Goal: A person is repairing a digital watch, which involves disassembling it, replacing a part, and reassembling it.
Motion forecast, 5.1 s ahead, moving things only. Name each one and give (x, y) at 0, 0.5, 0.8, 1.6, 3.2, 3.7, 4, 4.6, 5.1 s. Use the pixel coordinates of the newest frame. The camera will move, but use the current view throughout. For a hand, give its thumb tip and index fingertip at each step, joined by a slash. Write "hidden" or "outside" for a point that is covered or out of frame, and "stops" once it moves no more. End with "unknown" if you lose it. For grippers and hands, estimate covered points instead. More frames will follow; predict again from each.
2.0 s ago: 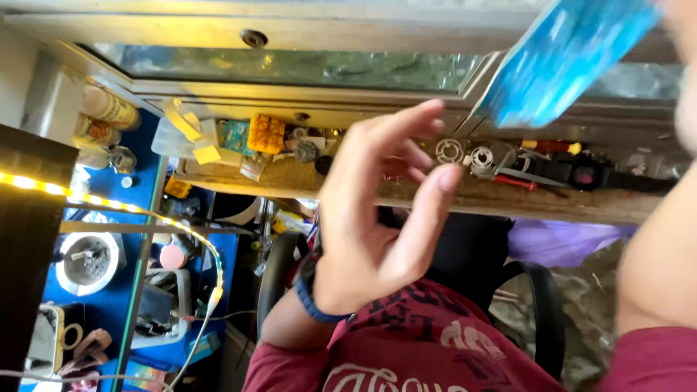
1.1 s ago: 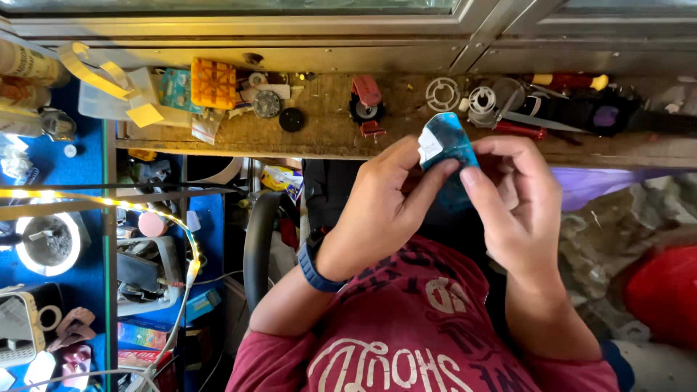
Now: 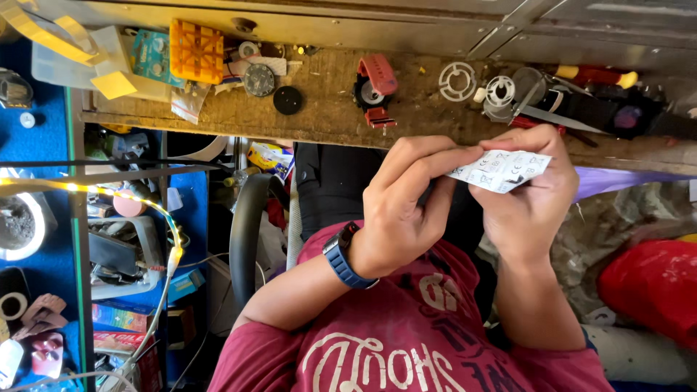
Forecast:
blue button-battery blister card with white back: (499, 170) (504, 130) (518, 139) (599, 136) hidden hidden hidden hidden hidden
black watch with red strap: (374, 90) (374, 90) (374, 90) (374, 90) (374, 90) (374, 90) (377, 100) (384, 118) (383, 116)
left hand: (451, 164)/(473, 153) (485, 136)/(484, 107) (496, 147)/(495, 127) (534, 167)/(573, 135) unknown
right hand: (471, 169)/(496, 148) (528, 158)/(512, 119) (517, 161)/(510, 137) (525, 153)/(539, 118) (459, 132)/(463, 125) (392, 140)/(395, 145) (391, 161)/(419, 115) (400, 165)/(403, 166) (423, 174)/(428, 167)

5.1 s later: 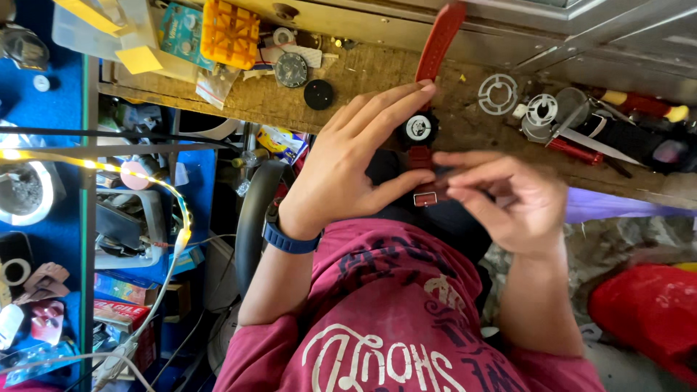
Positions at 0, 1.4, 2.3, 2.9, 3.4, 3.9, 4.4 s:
left hand: (434, 172)/(430, 92) (437, 177)/(412, 83) (437, 175)/(422, 120) (437, 176)/(417, 127) stops
right hand: (450, 191)/(457, 185) (426, 132)/(432, 116) (435, 129)/(425, 124) (433, 125)/(436, 112) (429, 130)/(431, 113) (425, 130)/(425, 126) (433, 121)/(447, 118)

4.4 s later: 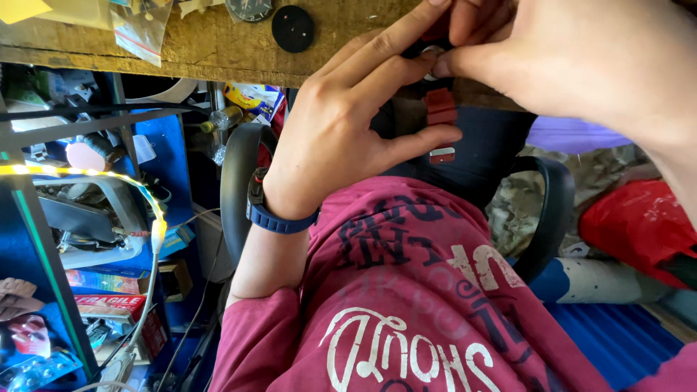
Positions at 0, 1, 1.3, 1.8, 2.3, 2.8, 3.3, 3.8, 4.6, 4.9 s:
black watch with red strap: (435, 63) (442, 61) (450, 43) (470, 64) (479, 82) (484, 85) (483, 84) (483, 81) (496, 97) (498, 108)
left hand: (462, 127)/(440, 68) (423, 108)/(442, 70) (436, 87)/(455, 41) (455, 78)/(450, 75) (465, 87)/(462, 101) (473, 88)/(467, 102) (467, 88)/(462, 97) (489, 123)/(474, 86) (438, 105)/(481, 57) (454, 149)/(479, 98)
right hand: (448, 52)/(467, 46) (497, 56)/(468, 37) (476, 57)/(460, 38) (501, 59)/(489, 47) (514, 66)/(497, 53) (519, 70)/(501, 50) (513, 74)/(501, 54) (511, 87)/(506, 66) (524, 95)/(521, 73) (528, 99)/(522, 71)

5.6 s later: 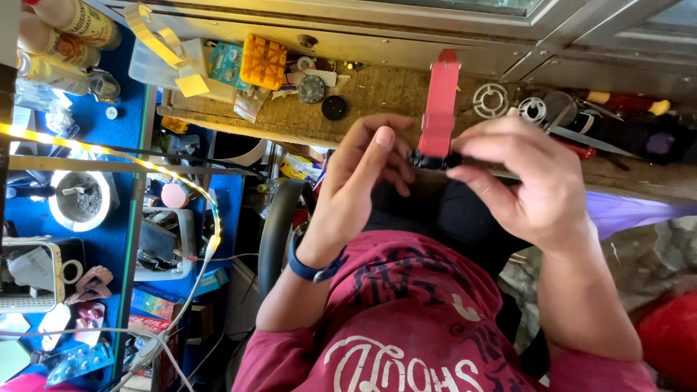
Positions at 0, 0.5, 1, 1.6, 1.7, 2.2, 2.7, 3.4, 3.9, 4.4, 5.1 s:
black watch with red strap: (435, 156) (426, 178) (437, 168) (434, 150) (432, 147) (446, 140) (440, 139) (441, 133) (441, 134) (443, 128) (428, 128)
left hand: (384, 136)/(407, 125) (410, 161)/(409, 134) (421, 153)/(427, 125) (411, 132)/(424, 101) (409, 123)/(426, 97) (417, 113)/(428, 96) (421, 118)/(437, 98) (414, 113)/(425, 88) (417, 114)/(438, 85) (421, 117)/(430, 93) (417, 118)/(423, 94)
right hand: (451, 172)/(461, 152) (447, 182)/(437, 166) (458, 177)/(442, 157) (429, 165)/(432, 125) (450, 168)/(435, 124) (451, 148)/(454, 122) (446, 119)/(446, 109) (441, 133)/(446, 111) (433, 138)/(443, 120) (441, 126)/(450, 111) (444, 116)/(444, 113)

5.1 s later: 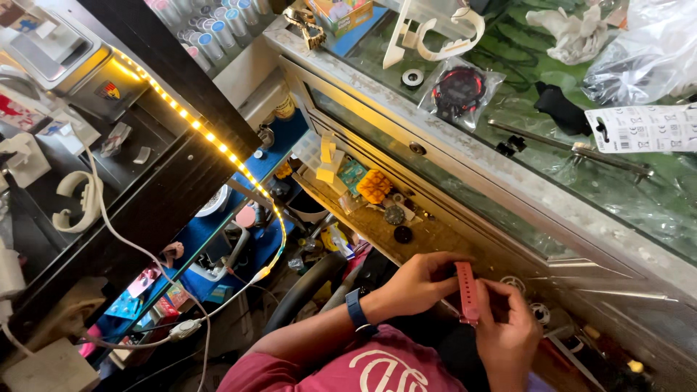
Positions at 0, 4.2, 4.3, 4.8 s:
black watch with red strap: (466, 289) (457, 280) (459, 284) (463, 268)
left hand: (462, 279)/(472, 265) (463, 269)/(482, 259) (464, 271)/(483, 258) (465, 251)/(480, 236)

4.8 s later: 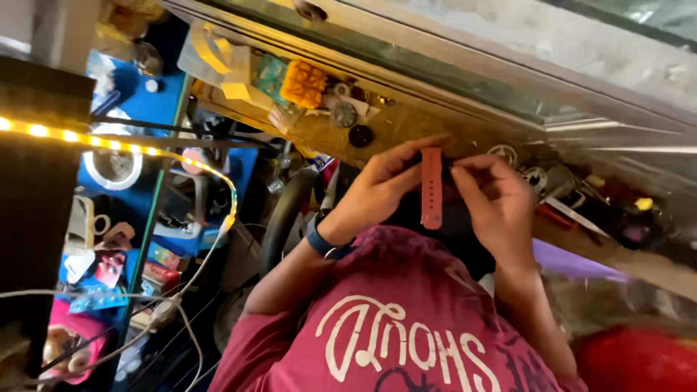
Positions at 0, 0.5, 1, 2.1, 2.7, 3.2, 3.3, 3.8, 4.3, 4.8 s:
black watch with red strap: (432, 180) (437, 196) (428, 184) (445, 188) (453, 185) (441, 182) (441, 181) (445, 173) stops
left hand: (431, 162)/(448, 137) (437, 178)/(455, 157) (428, 178)/(442, 157) (439, 175)/(456, 157) (438, 176)/(441, 151) (444, 199)/(448, 165) (444, 203)/(446, 165) (451, 204)/(453, 164) (449, 206)/(446, 176) (448, 211)/(449, 164)
right hand: (458, 170)/(458, 170) (458, 189)/(456, 192) (536, 207)/(539, 202) (482, 216)/(484, 206) (467, 219)/(467, 213) (445, 226)/(445, 213) (449, 228)/(446, 218) (542, 216)/(535, 212) (513, 213)/(512, 208) (559, 213)/(558, 212)

